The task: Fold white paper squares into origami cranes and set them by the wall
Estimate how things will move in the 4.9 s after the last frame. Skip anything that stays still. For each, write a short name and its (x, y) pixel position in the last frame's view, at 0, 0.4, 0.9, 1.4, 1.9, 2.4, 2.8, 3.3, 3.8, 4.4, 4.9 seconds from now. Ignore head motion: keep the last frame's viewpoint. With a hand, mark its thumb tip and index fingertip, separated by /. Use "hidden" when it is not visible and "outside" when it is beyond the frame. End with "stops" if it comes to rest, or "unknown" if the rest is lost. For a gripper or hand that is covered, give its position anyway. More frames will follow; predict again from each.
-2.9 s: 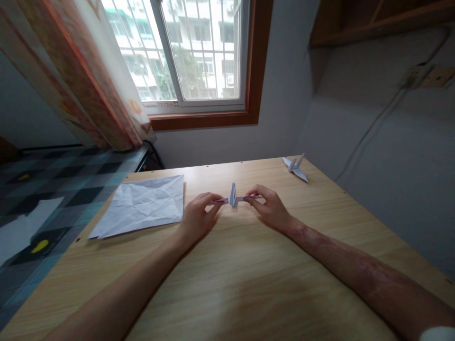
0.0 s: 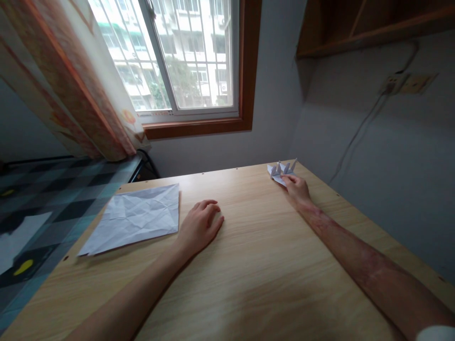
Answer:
creased white paper square: (136, 216) (136, 216) (136, 216) (136, 216) (140, 209) (161, 203) (217, 213) (221, 214) (222, 214) (222, 209) (227, 207)
left hand: (222, 217)/(221, 214) (222, 217)/(221, 214) (223, 218)/(222, 215) (159, 246)/(164, 208) (162, 224)/(167, 208) (180, 212)/(186, 207) (244, 251)/(237, 218) (214, 256)/(213, 213) (206, 245)/(213, 218) (206, 232)/(209, 236) (208, 213)/(203, 215)
right hand: (283, 177)/(280, 179) (284, 175)/(284, 177) (250, 212)/(242, 201) (251, 212)/(242, 200) (251, 211)/(242, 200) (251, 211)/(243, 200) (252, 208)/(244, 195) (250, 218)/(240, 204) (256, 243)/(238, 205) (252, 211)/(252, 217) (252, 205)/(250, 195)

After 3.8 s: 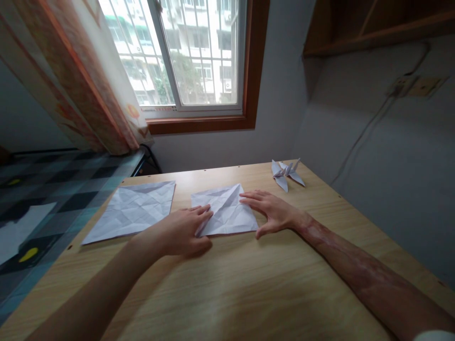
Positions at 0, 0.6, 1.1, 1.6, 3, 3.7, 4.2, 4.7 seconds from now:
creased white paper square: (223, 209) (224, 205) (228, 203) (231, 204) (231, 202) (236, 210) (229, 210) (225, 211)
left hand: (205, 240)/(213, 214) (207, 227)/(209, 231) (209, 208)/(204, 211) (214, 218)/(227, 206) (210, 202)/(208, 205) (227, 228)/(240, 216) (228, 227)/(236, 212) (229, 233)/(237, 214)
right hand: (256, 241)/(239, 202) (253, 209)/(252, 215) (253, 203)/(251, 193) (253, 208)/(241, 194) (254, 193)/(253, 200) (251, 201)/(253, 205) (247, 215)/(231, 204) (234, 232)/(228, 203)

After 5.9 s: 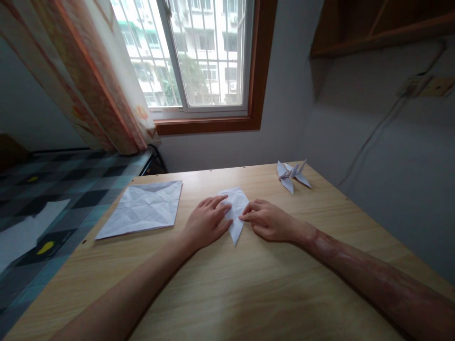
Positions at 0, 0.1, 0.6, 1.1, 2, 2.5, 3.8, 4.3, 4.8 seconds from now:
left hand: (231, 220)/(233, 209) (228, 216)/(231, 214) (231, 229)/(232, 222) (218, 218)/(230, 210) (230, 212)/(226, 219) (229, 215)/(234, 211) (227, 220)/(236, 209) (231, 225)/(237, 216) (227, 215)/(230, 213)
right hand: (252, 225)/(237, 222) (247, 223)/(235, 223) (243, 220)/(239, 213) (243, 225)/(238, 215) (250, 202)/(253, 206) (247, 219)/(230, 212) (241, 232)/(234, 206) (242, 223)/(237, 217) (243, 214)/(241, 201)

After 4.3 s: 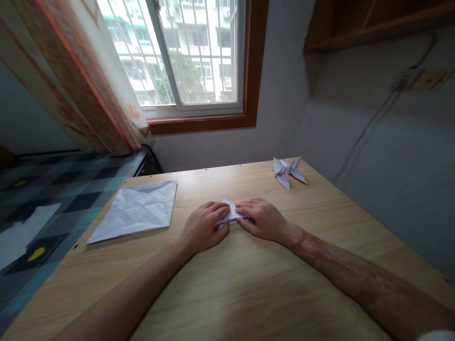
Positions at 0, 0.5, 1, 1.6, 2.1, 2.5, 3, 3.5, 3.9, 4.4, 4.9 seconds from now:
left hand: (227, 224)/(233, 215) (224, 214)/(226, 212) (219, 203)/(220, 203) (220, 209)/(217, 207) (209, 211)/(215, 208) (220, 222)/(227, 219) (226, 218)/(224, 215) (229, 220)/(229, 216) (227, 218)/(232, 220) (224, 214)/(231, 216) (220, 216)/(233, 207)
right hand: (239, 222)/(233, 215) (239, 213)/(237, 199) (234, 216)/(237, 203) (244, 205)/(243, 209) (246, 210)/(236, 209) (245, 220)/(235, 215) (242, 219)/(241, 222) (241, 217)/(244, 218) (240, 213)/(243, 202) (241, 217)/(236, 212) (242, 224)/(237, 231)

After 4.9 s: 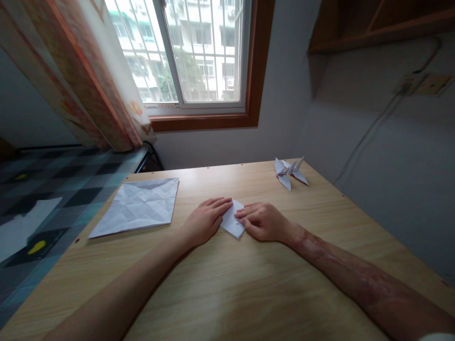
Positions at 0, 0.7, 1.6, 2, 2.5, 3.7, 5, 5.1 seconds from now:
creased white paper square: (233, 218) (234, 218) (228, 210) (227, 209) (229, 210) (232, 209) (237, 214) (236, 215)
left hand: (222, 215)/(235, 206) (221, 214)/(234, 205) (220, 204)/(222, 198) (223, 210)/(224, 201) (226, 213)/(232, 200) (228, 223)/(235, 218) (233, 218)/(230, 225) (233, 217)/(229, 220)
right hand: (243, 223)/(238, 229) (248, 223)/(247, 232) (242, 225)/(231, 223) (243, 225)/(230, 223) (242, 225)/(231, 223) (247, 211)/(241, 200) stops

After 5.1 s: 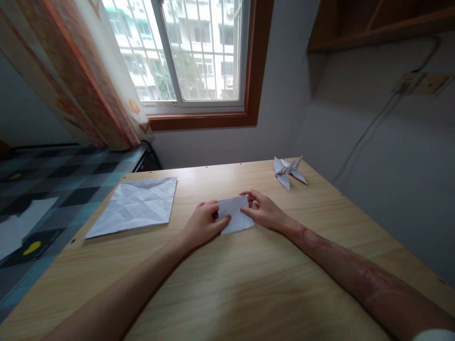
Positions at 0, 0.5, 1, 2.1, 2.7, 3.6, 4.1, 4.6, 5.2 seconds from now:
left hand: (231, 217)/(228, 220) (223, 210)/(219, 211) (234, 220)/(240, 221) (229, 219)/(229, 209) (229, 218)/(231, 208) (228, 220)/(231, 202) (223, 223)/(234, 208) (228, 215)/(226, 214) (225, 212)/(225, 215)
right hand: (242, 210)/(239, 198) (240, 215)/(237, 195) (242, 209)/(238, 199) (241, 214)/(244, 204) (239, 220)/(232, 222) (238, 237)/(228, 219) (238, 222)/(231, 211) (237, 228)/(235, 219) (242, 210)/(237, 208)

